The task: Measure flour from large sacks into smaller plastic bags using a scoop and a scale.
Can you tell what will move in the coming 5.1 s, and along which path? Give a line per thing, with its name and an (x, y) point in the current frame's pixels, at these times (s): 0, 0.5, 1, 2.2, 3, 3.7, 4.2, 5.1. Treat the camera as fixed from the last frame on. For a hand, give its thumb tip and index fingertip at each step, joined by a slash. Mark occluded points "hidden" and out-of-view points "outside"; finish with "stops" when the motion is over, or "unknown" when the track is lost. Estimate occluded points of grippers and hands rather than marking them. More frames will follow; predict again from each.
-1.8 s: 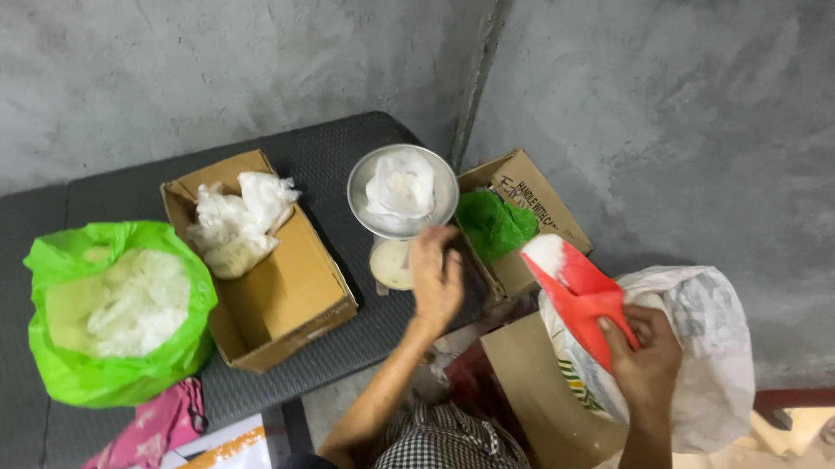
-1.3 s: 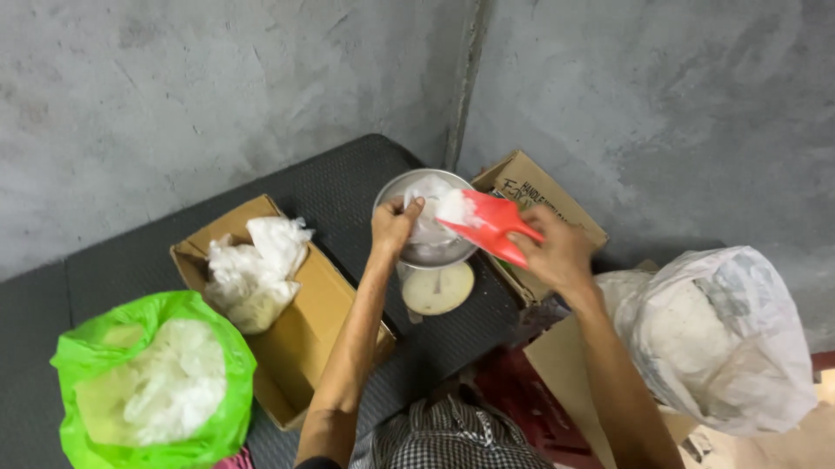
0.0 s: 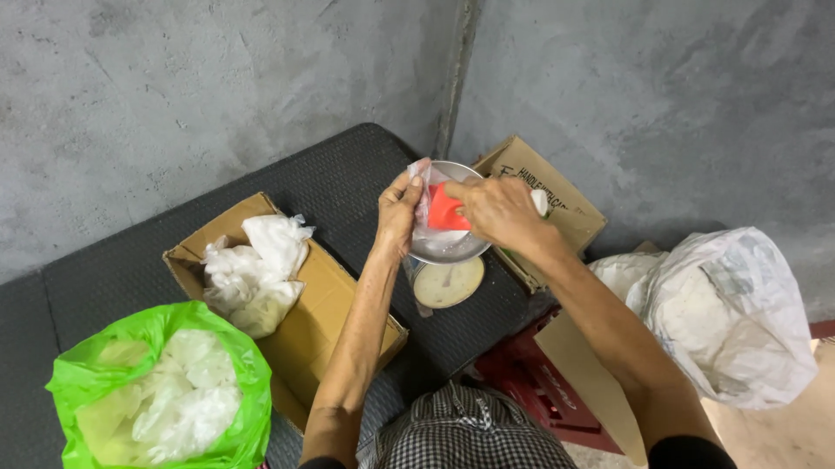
red plastic scoop: (449, 207) (464, 205) (570, 221) (733, 355) (720, 342) (668, 339) (696, 339) (737, 350)
small clear plastic bag of flour: (432, 215) (434, 210) (450, 229) stops
large white flour sack: (718, 317) (718, 317) (718, 317) (706, 314) (716, 332) (720, 333) (719, 332) (711, 321)
left hand: (420, 178)/(430, 164) (421, 187)/(430, 182) (427, 193)/(411, 166) (646, 358)/(626, 322) (659, 331)/(646, 302) (659, 332)/(654, 305) (665, 331)/(656, 304) (666, 314)/(660, 288)
right hand: (466, 203)/(459, 197) (479, 210)/(479, 192) (599, 234)/(613, 224) (746, 358)/(739, 338) (744, 349)/(735, 336) (677, 347)/(679, 329) (709, 353)/(723, 335) (760, 372)/(776, 369)

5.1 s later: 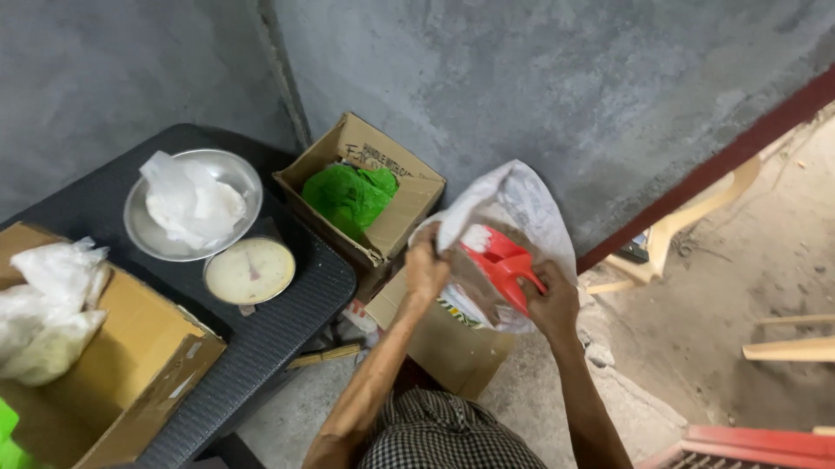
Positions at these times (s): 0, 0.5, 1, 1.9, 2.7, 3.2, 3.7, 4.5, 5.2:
red plastic scoop: (502, 263) (505, 262) (504, 255) (278, 205) (149, 174) (121, 169) (134, 171) (254, 167) (486, 255)
small clear plastic bag of flour: (190, 202) (190, 202) (190, 202) (200, 183) (205, 192) (191, 190) stops
left hand: (442, 244)/(435, 221) (432, 245)/(426, 226) (435, 268)/(436, 252) (188, 169)/(150, 166) (175, 171)/(188, 170) (164, 162)/(169, 143) (165, 167)/(167, 147) (140, 163)/(107, 136) (450, 228)/(454, 247)
right hand: (520, 277)/(532, 272) (527, 273)/(540, 268) (528, 265)/(544, 259) (332, 214)/(343, 201) (210, 177)/(205, 161) (188, 184)/(191, 169) (197, 174)/(197, 166) (322, 183)/(329, 174) (517, 247)/(533, 236)

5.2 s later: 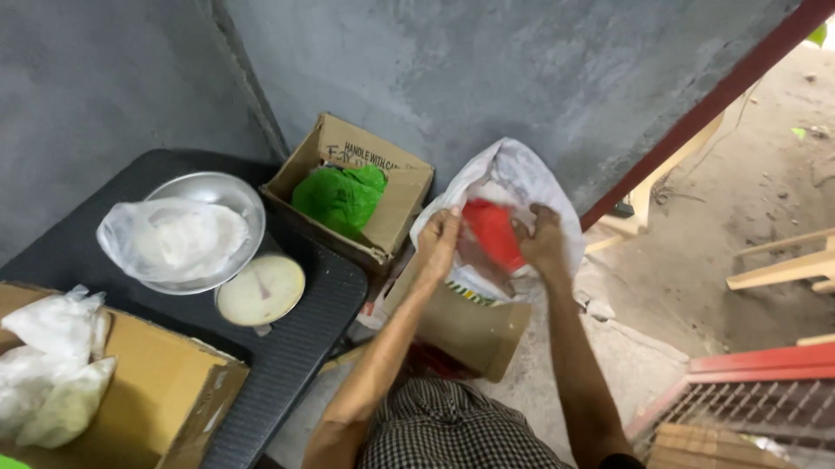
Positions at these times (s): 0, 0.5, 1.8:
red plastic scoop: (493, 233) (485, 208) (432, 263)
small clear plastic bag of flour: (175, 240) (175, 240) (158, 248)
left hand: (455, 213)/(461, 231) (500, 192)/(498, 186) (107, 264)/(46, 258)
right hand: (520, 220)/(533, 206) (544, 173)/(533, 150) (222, 225)/(224, 199)

